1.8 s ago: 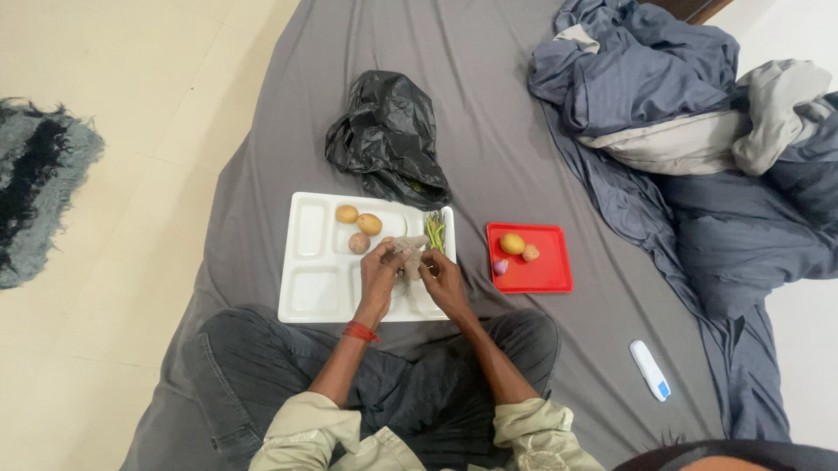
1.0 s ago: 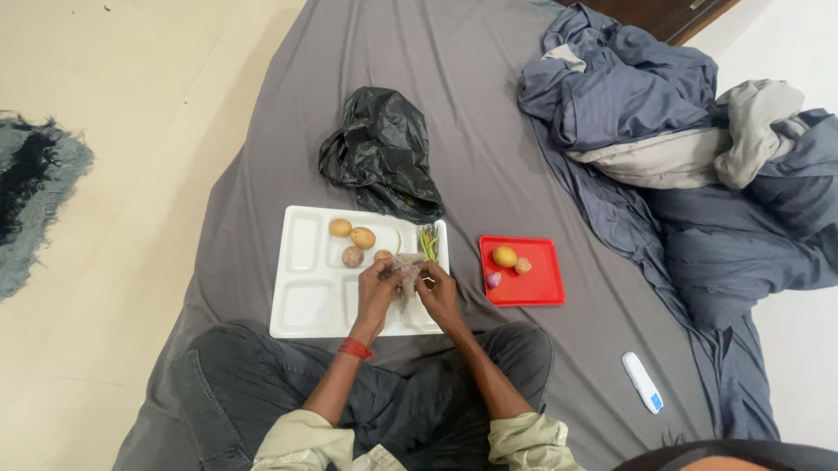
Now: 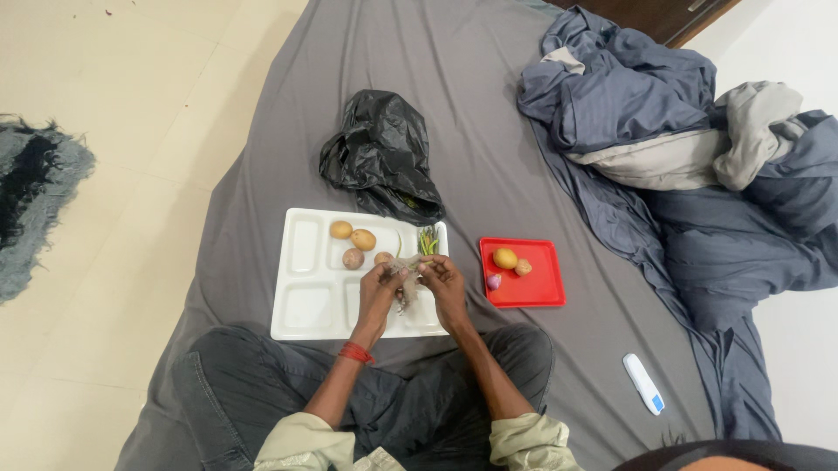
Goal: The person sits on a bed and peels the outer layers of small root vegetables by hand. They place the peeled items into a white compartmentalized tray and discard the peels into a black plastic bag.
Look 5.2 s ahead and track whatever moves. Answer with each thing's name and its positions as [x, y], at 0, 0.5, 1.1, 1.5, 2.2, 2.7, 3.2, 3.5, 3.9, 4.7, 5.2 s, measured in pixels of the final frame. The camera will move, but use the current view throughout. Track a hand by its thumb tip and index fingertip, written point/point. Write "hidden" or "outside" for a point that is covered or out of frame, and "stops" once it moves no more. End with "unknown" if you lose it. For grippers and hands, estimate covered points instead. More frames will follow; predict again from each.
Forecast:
beige cloth rag: [406, 277] [407, 266] [408, 282] [409, 277] [408, 270] [403, 271] [401, 268] [404, 272] [406, 274] [395, 257] [378, 261]
green chili: hidden [427, 252] [414, 257] [409, 258] [409, 264] hidden hidden hidden hidden [423, 268] [443, 256]
left hand: [405, 271]/[406, 270] [402, 272]/[402, 265] [408, 273]/[407, 268] [407, 267]/[407, 264] [406, 266]/[406, 268] [399, 264]/[400, 263] [398, 265]/[398, 260] [402, 265]/[401, 264] [407, 266]/[405, 267] [395, 256]/[394, 254] [362, 254]/[369, 249]
right hand: [423, 266]/[421, 260] [428, 265]/[425, 256] [420, 269]/[419, 263] [417, 272]/[415, 269] [414, 274]/[411, 268] [409, 277]/[406, 271] [410, 278]/[407, 272] [411, 277]/[408, 271] [413, 276]/[411, 269] [421, 267]/[419, 266] [447, 259]/[446, 252]

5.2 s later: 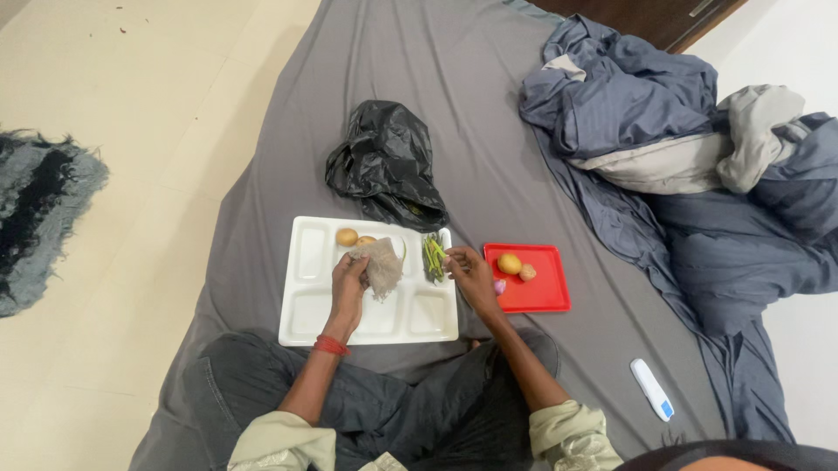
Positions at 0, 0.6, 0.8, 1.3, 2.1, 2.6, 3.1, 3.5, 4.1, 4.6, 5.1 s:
left hand: [364, 258]/[371, 252] [366, 256]/[373, 251] [366, 252]/[373, 247] [362, 250]/[368, 240] [365, 246]/[372, 237] stops
right hand: [448, 261]/[447, 254] [437, 264]/[438, 259] [435, 263]/[437, 259] [435, 231]/[429, 218] [415, 199]/[409, 186] [409, 192]/[399, 181] [414, 206]/[407, 195] [417, 201]/[415, 191] [420, 202]/[416, 185] [428, 202]/[424, 188] [429, 199]/[427, 191]

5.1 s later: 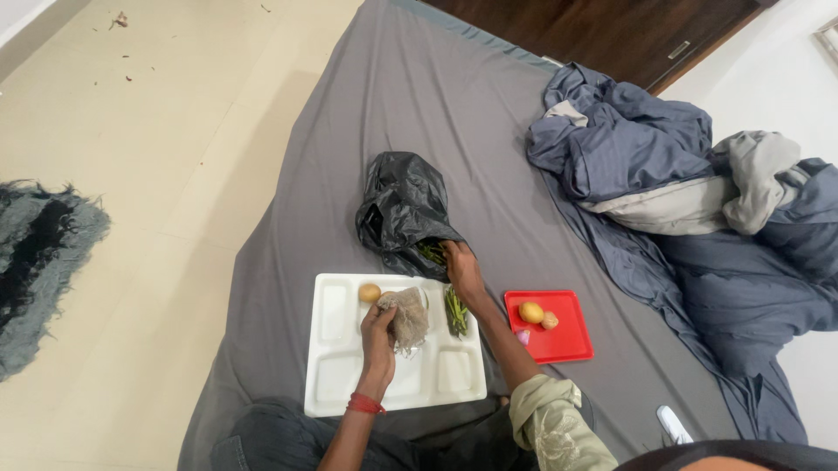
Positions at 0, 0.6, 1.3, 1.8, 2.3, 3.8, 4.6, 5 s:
right hand: [448, 254]/[445, 244] [442, 256]/[440, 251] [431, 245]/[438, 240] [437, 247]/[440, 244] [444, 245]/[441, 244] [420, 242]/[424, 236] [428, 258]/[423, 246] [435, 244]/[432, 239]

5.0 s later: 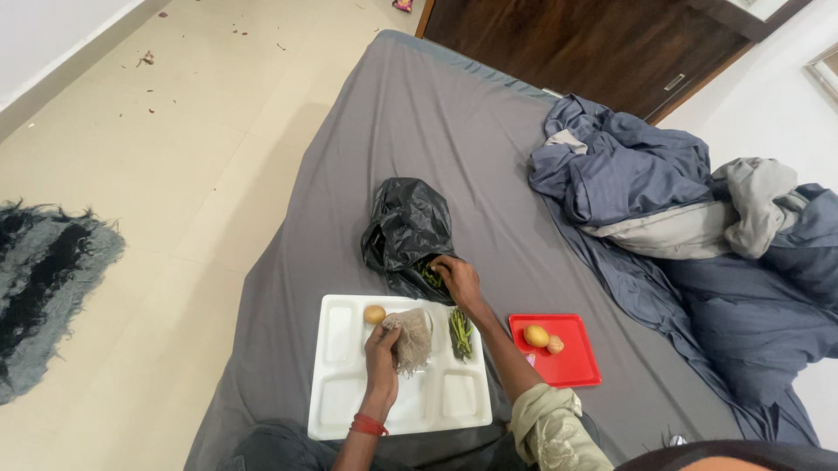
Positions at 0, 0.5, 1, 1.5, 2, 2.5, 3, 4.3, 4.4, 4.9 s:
beige cloth rag: [411, 338] [409, 335] [416, 342] [434, 361] [432, 365] [424, 358] [422, 362] [422, 356] stops
green chili: hidden [437, 264] [448, 282] [444, 323] [432, 333] [428, 339] hidden hidden hidden hidden
left hand: [396, 328]/[403, 320] [395, 327]/[401, 321] [403, 332]/[408, 321] [431, 350]/[433, 337] [435, 351]/[435, 341] [427, 349]/[426, 342] stops
right hand: [438, 267]/[435, 262] [443, 264]/[442, 256] [462, 280]/[462, 276] [450, 332]/[446, 330] [444, 340]/[440, 338] [433, 346]/[429, 344] stops

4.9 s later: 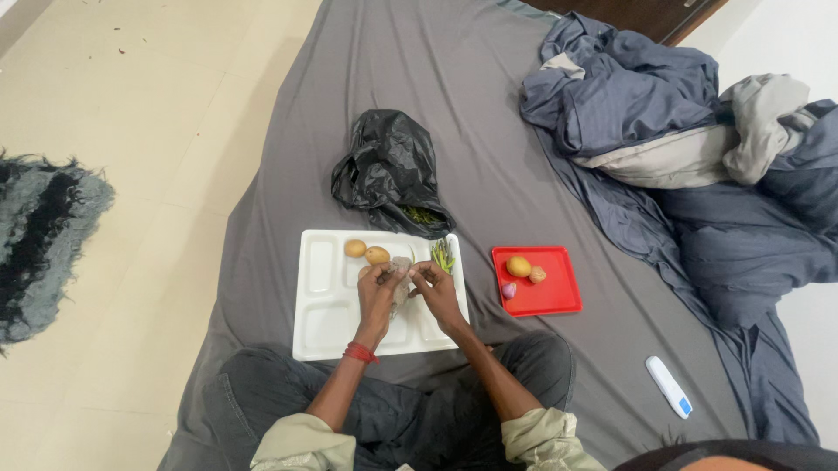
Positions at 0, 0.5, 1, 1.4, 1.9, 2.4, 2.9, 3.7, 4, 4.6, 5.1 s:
green chili: hidden hidden hidden hidden hidden hidden hidden [413, 269] [417, 267] [427, 263] [443, 274]
right hand: [411, 273]/[410, 273] [411, 271]/[409, 270] [408, 276]/[406, 274] [408, 275]/[406, 273] [409, 279]/[407, 277] [409, 279]/[408, 278] [410, 279]/[408, 277] [422, 268]/[417, 267] [421, 269]/[415, 266] [441, 262]/[432, 262] [453, 256]/[445, 252]

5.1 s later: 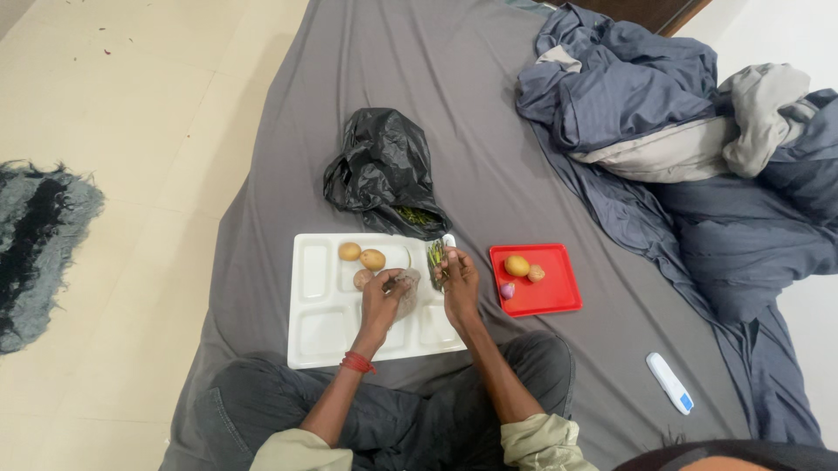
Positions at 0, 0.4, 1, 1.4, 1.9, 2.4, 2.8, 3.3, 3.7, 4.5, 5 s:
beige cloth rag: [406, 289] [404, 283] [399, 282] [399, 281] [399, 282] [401, 283] [398, 279] [394, 278] [383, 274] stops
green chili: [441, 272] [417, 272] hidden hidden hidden hidden hidden [438, 267] hidden hidden hidden
left hand: [406, 283]/[406, 274] [401, 276]/[400, 267] [400, 272]/[400, 268] [399, 271]/[401, 269] [400, 272]/[400, 270] [401, 275]/[400, 272] [396, 272]/[394, 268] [380, 266]/[385, 258] [390, 270]/[380, 250] [371, 256]/[379, 254] [371, 255]/[380, 253]
right hand: [451, 254]/[443, 250] [422, 266]/[418, 261] [410, 275]/[407, 274] [410, 277]/[407, 276] [411, 276]/[408, 277] [411, 276]/[409, 275] [410, 283]/[409, 281] [440, 260]/[441, 256] [436, 253]/[436, 245] [416, 201]/[398, 180] [401, 187]/[405, 179]

